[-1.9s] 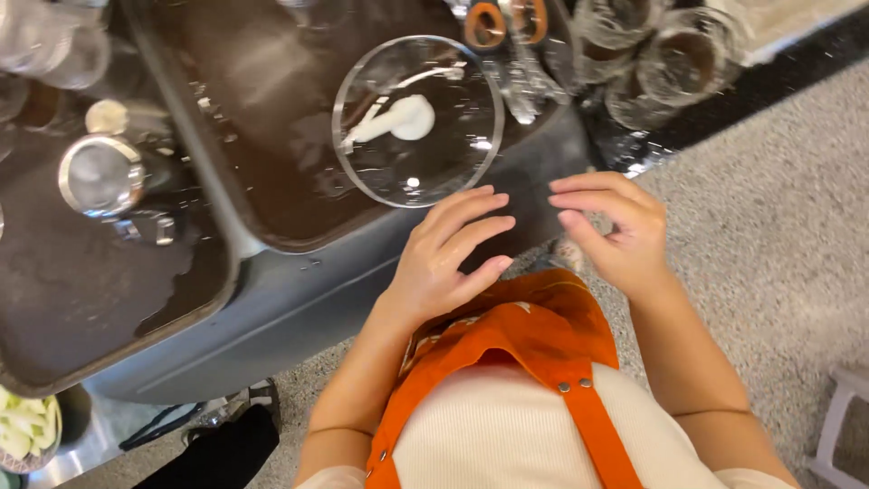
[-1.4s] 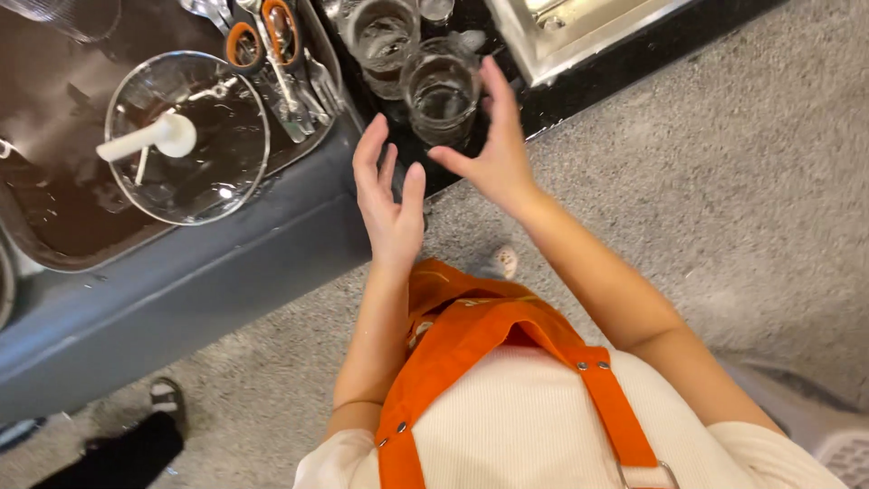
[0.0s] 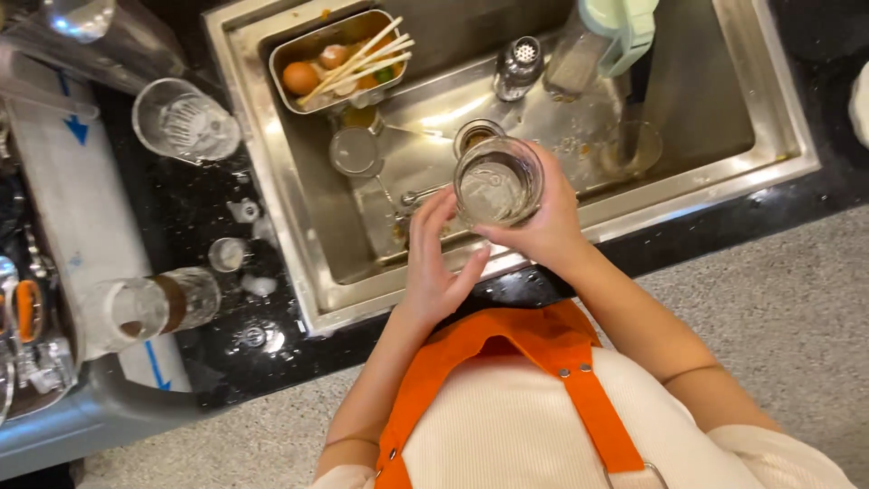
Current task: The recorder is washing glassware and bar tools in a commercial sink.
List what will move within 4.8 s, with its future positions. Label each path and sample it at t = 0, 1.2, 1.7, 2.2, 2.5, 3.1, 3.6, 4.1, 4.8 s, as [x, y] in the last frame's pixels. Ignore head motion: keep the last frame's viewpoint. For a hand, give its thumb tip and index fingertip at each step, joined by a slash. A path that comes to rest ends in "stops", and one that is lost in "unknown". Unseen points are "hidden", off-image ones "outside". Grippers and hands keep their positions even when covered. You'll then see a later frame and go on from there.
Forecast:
glass carafe with brown band: [497, 185] [487, 127] [480, 90] [459, 97] [459, 90] [453, 116] [467, 109] [471, 122] [466, 110]
left hand: [484, 249]/[452, 194] [524, 166]/[468, 109] [517, 131]/[460, 80] [492, 120]/[445, 78] [494, 123]/[441, 84] [437, 105]/[490, 108] [467, 111]/[463, 47] [490, 120]/[456, 53] [498, 109]/[456, 42]
right hand: [479, 228]/[521, 142] outside [492, 15]/outside [448, 85]/[445, 77] [437, 53]/[445, 75] [457, 68]/[469, 81] [453, 68]/[475, 76] [444, 91]/[466, 93] [448, 90]/[477, 92]

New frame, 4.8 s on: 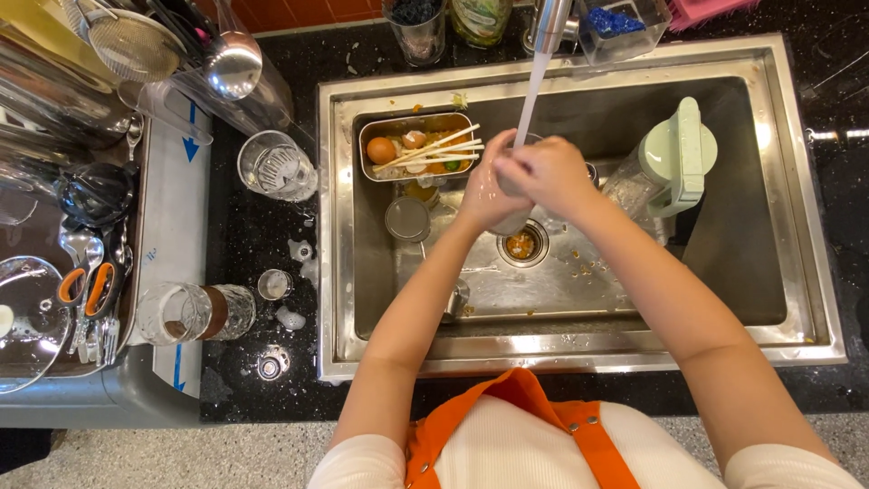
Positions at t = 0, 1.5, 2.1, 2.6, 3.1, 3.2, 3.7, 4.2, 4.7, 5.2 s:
glass carafe with brown band: [513, 194] [507, 188] [512, 193] [521, 179] [515, 157] [516, 152] [495, 127] [497, 134] [503, 122] [509, 129]
left hand: [539, 194]/[516, 129] [529, 190]/[500, 134] [495, 167]/[537, 169] [504, 143]/[526, 147] [476, 135]/[496, 130] [466, 138]/[484, 137] [469, 133]/[510, 135] [481, 145]/[460, 109] [472, 119]/[506, 122] [468, 116]/[511, 123]
right hand: [499, 167]/[524, 175] [497, 171]/[502, 176] [523, 144]/[528, 168] [544, 133]/[522, 143] [566, 136]/[538, 141] [572, 126]/[553, 141] [504, 119]/[526, 124] [513, 88]/[502, 123] [515, 150]/[516, 144] [512, 147]/[525, 142]

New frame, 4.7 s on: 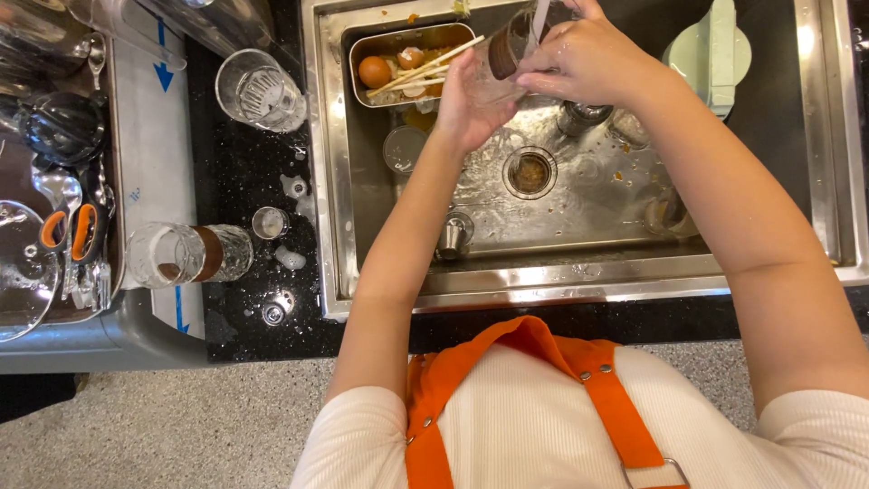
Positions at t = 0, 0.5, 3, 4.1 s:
glass carafe with brown band: [509, 54] [516, 62] [533, 96] [536, 82]
left hand: [474, 52]/[512, 55] [469, 48]/[518, 56] [484, 80]/[496, 86] [541, 109]/[571, 31]

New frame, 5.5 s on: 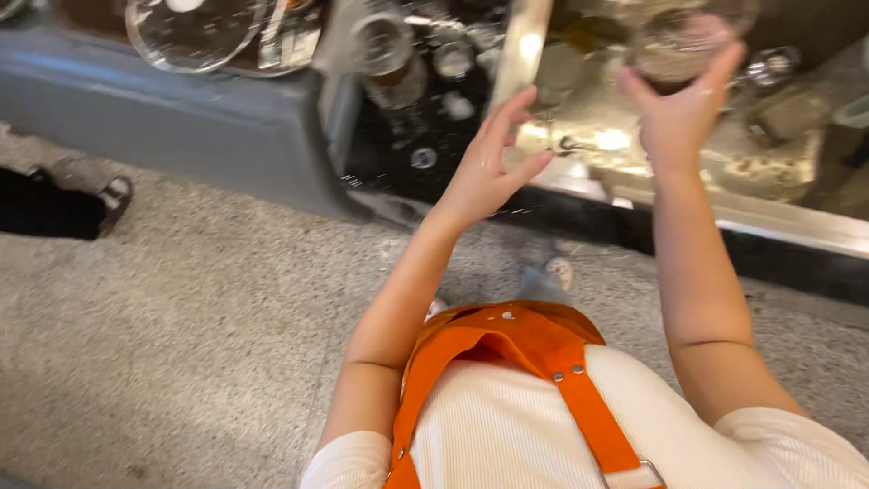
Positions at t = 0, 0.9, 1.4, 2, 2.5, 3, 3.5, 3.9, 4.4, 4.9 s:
glass carafe with brown band: [686, 38] outside outside outside hidden hidden hidden hidden hidden hidden
glass carafe with brown band: [386, 57] [386, 57] [386, 57] [386, 57] [386, 57] [386, 57] [386, 57] [386, 57] [662, 53] [834, 30]
left hand: [548, 152]/[528, 80] [325, 81]/[300, 12] outside outside outside outside [379, 61]/[375, 21] [519, 63]/[519, 31] [639, 75]/outside [818, 96]/outside
right hand: [627, 77]/[701, 26] [448, 8]/outside outside outside unknown

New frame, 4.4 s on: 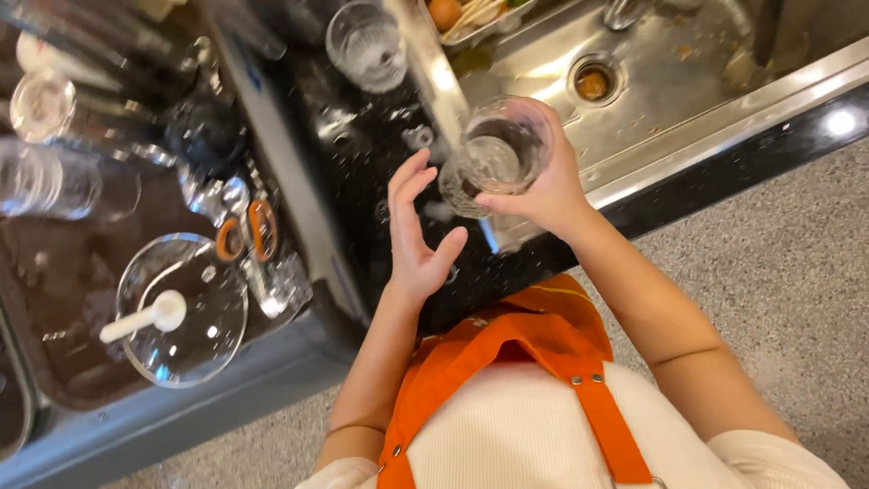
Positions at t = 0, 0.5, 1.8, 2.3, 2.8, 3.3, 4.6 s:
glass carafe with brown band: [494, 158] [698, 43] outside outside outside outside [639, 5]
left hand: [464, 219]/[428, 167] [657, 140]/[624, 39] outside [654, 12]/outside [645, 8]/outside outside outside
right hand: [479, 197]/[514, 97] [620, 122]/[685, 11] outside outside unknown

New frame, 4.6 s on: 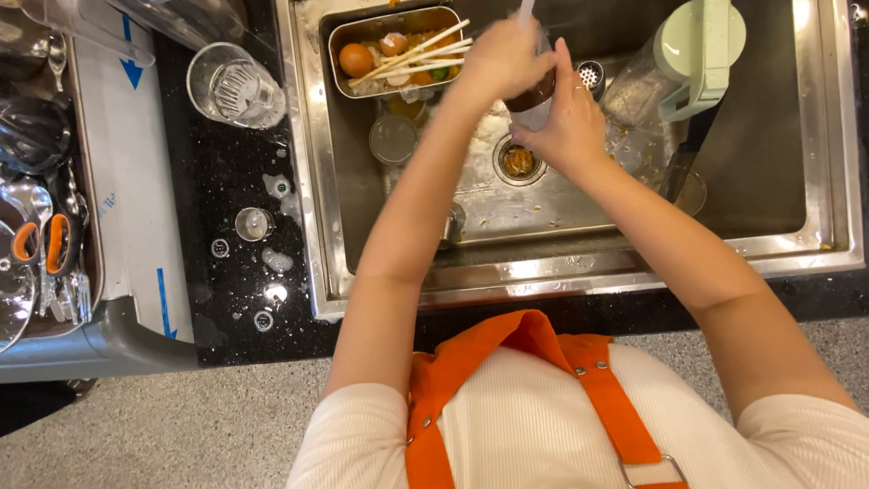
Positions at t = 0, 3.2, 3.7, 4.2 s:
glass carafe with brown band: [530, 84] [516, 54] [515, 54] [537, 58]
right hand: [516, 133]/[570, 42] [551, 30]/[501, 19] [551, 30]/[498, 22] [576, 33]/[528, 28]

